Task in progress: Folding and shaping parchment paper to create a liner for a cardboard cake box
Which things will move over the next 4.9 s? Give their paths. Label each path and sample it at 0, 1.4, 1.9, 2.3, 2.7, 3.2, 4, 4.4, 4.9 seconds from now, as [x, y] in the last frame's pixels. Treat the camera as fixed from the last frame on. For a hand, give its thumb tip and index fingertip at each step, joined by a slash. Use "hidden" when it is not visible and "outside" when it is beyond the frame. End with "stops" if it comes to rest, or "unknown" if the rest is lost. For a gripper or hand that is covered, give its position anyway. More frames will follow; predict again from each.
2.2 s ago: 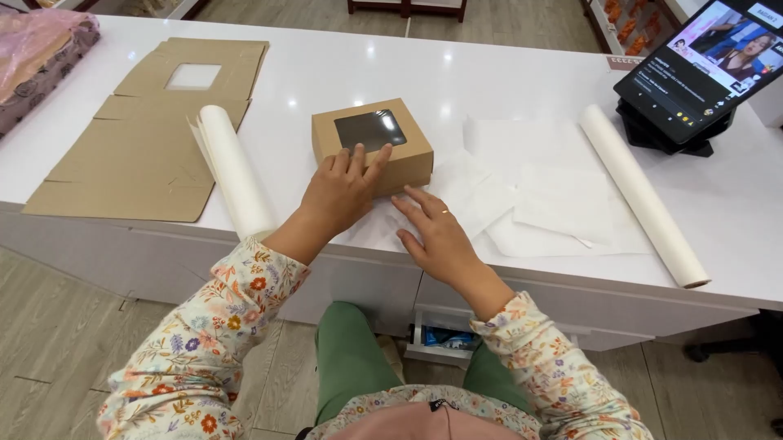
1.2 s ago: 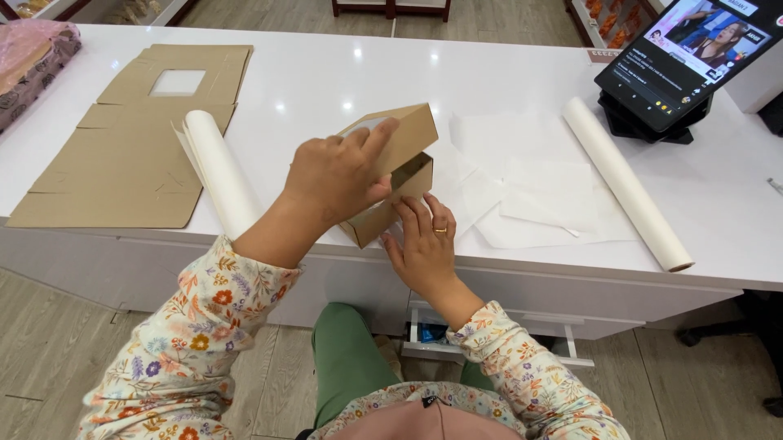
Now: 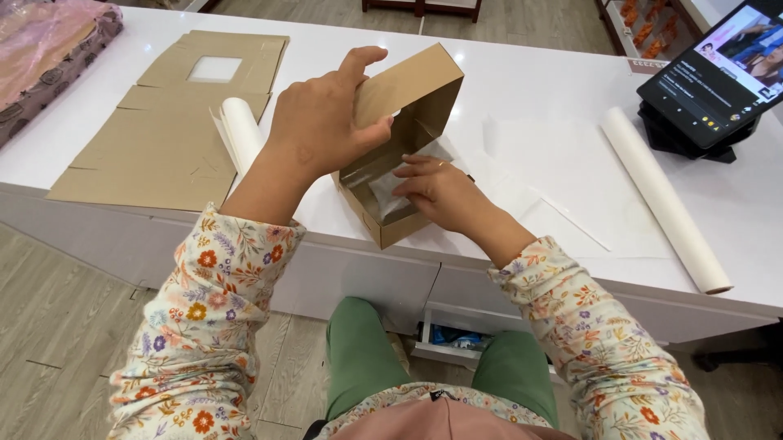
brown cardboard cake box with window: [394, 153] [409, 175] [399, 171] [377, 121] [360, 98] stops
small parchment sheet: [495, 193] [495, 193] [495, 193] [495, 193] [495, 193] [449, 151] [415, 152] stops
thin white plastic knife: [575, 224] [575, 224] [575, 224] [575, 224] [575, 224] [575, 224] [576, 248] [597, 248] [587, 265]
left hand: [385, 122]/[375, 59] [397, 183]/[407, 129] [386, 221]/[409, 195] [372, 164]/[386, 136] [377, 133]/[370, 89] [425, 193]/[407, 168] [500, 203]/[504, 201] [483, 211]/[481, 209] [522, 224]/[517, 223]
right hand: [410, 193]/[396, 194] [413, 216]/[401, 211] [492, 226]/[486, 203] [487, 242]/[492, 208] [547, 239]/[565, 216] [588, 237]/[597, 221] [591, 267]/[586, 259] [603, 278]/[598, 270] [546, 295]/[560, 260]

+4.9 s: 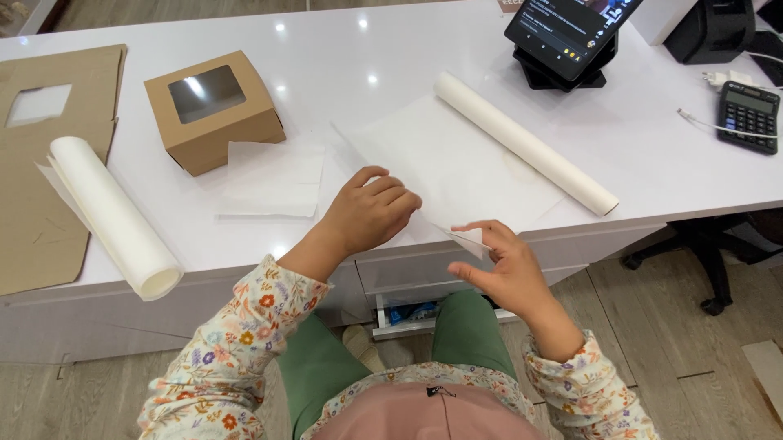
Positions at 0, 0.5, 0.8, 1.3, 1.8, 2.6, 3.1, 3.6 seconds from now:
long parchment roll with unrolled end: [525, 143] [528, 141] [523, 142] [502, 114] [493, 73] [490, 75] stops
thin white plastic knife: [467, 240] [550, 190] [554, 185] [508, 137] [557, 132] [591, 132] [610, 132] hidden
yellow rubber band: [519, 167] [519, 167] [519, 167] [519, 167] [519, 167] [570, 157] [595, 152] [580, 143]
left hand: [413, 205]/[408, 205] [415, 97]/[407, 95] [396, 94]/[391, 110] [365, 108]/[357, 117] [347, 120]/[345, 116] [338, 110]/[337, 111] [347, 131]/[335, 142] [343, 140]/[332, 150]
right hand: [448, 272]/[454, 233] [524, 198]/[526, 200] [527, 194]/[529, 199] [514, 165]/[508, 149] [561, 157]/[559, 156] [509, 171]/[517, 166] [610, 150]/[616, 148] [592, 112]/[591, 104]

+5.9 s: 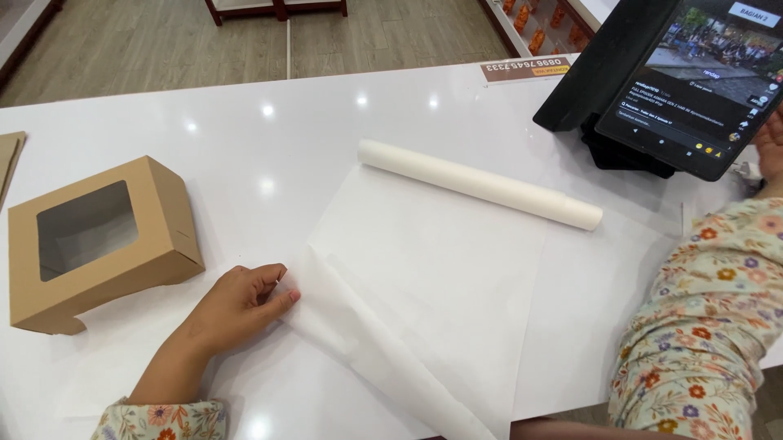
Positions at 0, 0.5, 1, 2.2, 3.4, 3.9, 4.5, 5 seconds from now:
long parchment roll with unrolled end: [480, 185] [479, 188] [479, 188] [480, 188] [481, 186] [481, 195] [477, 218] [479, 225]
black tablet in folio case: hidden [695, 76] [692, 82] [691, 87] hidden [724, 189] stops
left hand: [292, 295]/[255, 301] [292, 293]/[258, 302] [297, 292]/[262, 301] [296, 295]/[260, 299] [292, 289]/[294, 293] [288, 278]/[289, 282] [306, 280]/[303, 276] [393, 347]/[400, 304]

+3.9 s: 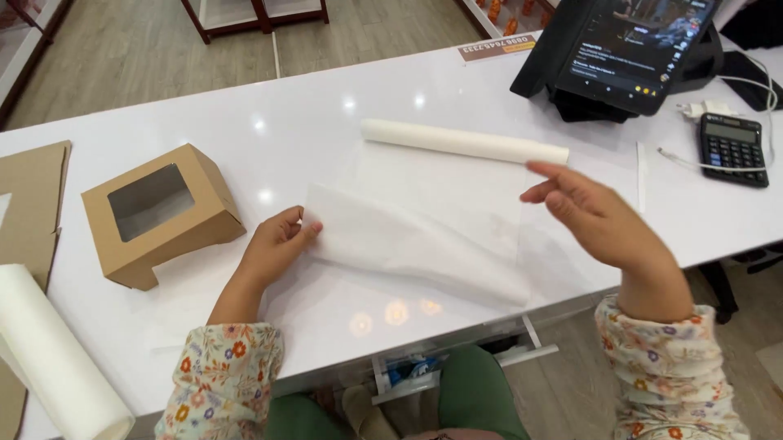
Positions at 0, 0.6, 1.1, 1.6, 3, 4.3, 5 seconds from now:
left hand: [314, 227]/[314, 233] [329, 227]/[325, 228] [407, 264]/[409, 234] [434, 255]/[431, 222] [415, 217]/[408, 194] [430, 239]/[421, 210] [372, 245]/[359, 213]
right hand: [556, 195]/[534, 162] [509, 289]/[549, 237] [506, 266]/[540, 223] [502, 249]/[512, 219] [480, 233]/[497, 211] [479, 235]/[498, 212] [464, 239]/[479, 211]

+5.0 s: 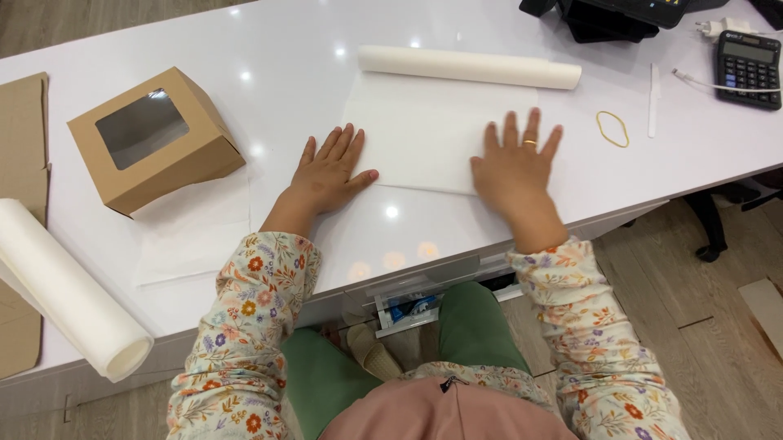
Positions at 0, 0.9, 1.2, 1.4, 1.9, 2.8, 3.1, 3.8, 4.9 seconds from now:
left hand: [376, 170]/[361, 139] [379, 174]/[359, 138] [380, 173]/[359, 137] [379, 172]/[357, 137] [325, 163]/[311, 134] [367, 191]/[346, 171] [380, 192]/[344, 172] [411, 218]/[410, 195] [459, 131]/[463, 106]
right hand: [470, 161]/[485, 134] [454, 222]/[458, 201] [504, 229]/[506, 210] [518, 229]/[520, 212] [536, 228]/[529, 211] [541, 232]/[530, 212] [545, 233]/[536, 214] [486, 238]/[488, 211] [642, 126]/[662, 112]

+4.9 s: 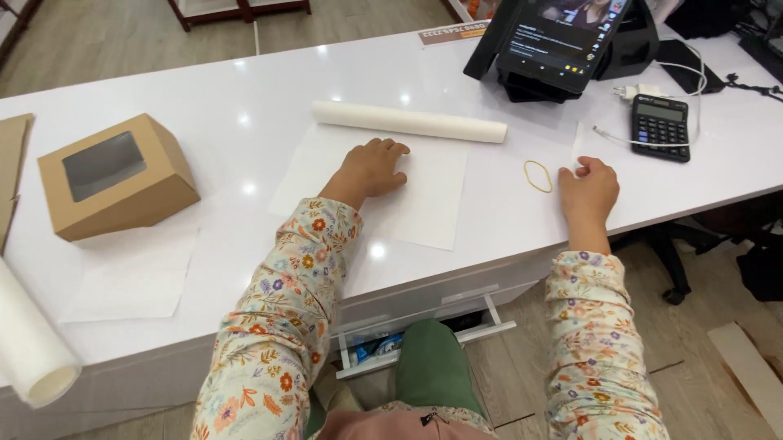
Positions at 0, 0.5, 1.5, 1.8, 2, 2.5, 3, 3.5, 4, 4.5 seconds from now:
long parchment roll with unrolled end: [410, 122] [404, 126] [390, 141] [390, 141] [390, 141] [390, 141] [474, 137] [481, 137] [464, 139] [462, 140]
thin white plastic knife: [576, 147] [565, 143] [303, 183] [305, 123] [334, 112] [411, 106] [408, 114] [417, 114] [315, 146] [313, 154]
left hand: [397, 174]/[403, 151] [367, 221]/[365, 214] [165, 253]/[142, 254] [185, 256]/[144, 245] [194, 253]/[156, 236] [247, 221]/[214, 202] [248, 212]/[224, 216] [242, 174]/[234, 175] [227, 170]/[215, 169] [220, 164]/[213, 165]
right hand: [567, 172]/[583, 160] [578, 171]/[583, 168] [335, 210]/[309, 181] [335, 145]/[329, 142] [360, 137]/[355, 144] [420, 135]/[411, 137] [419, 139]/[420, 118] [422, 135]/[428, 111] [331, 160]/[316, 141] [326, 161]/[309, 143]

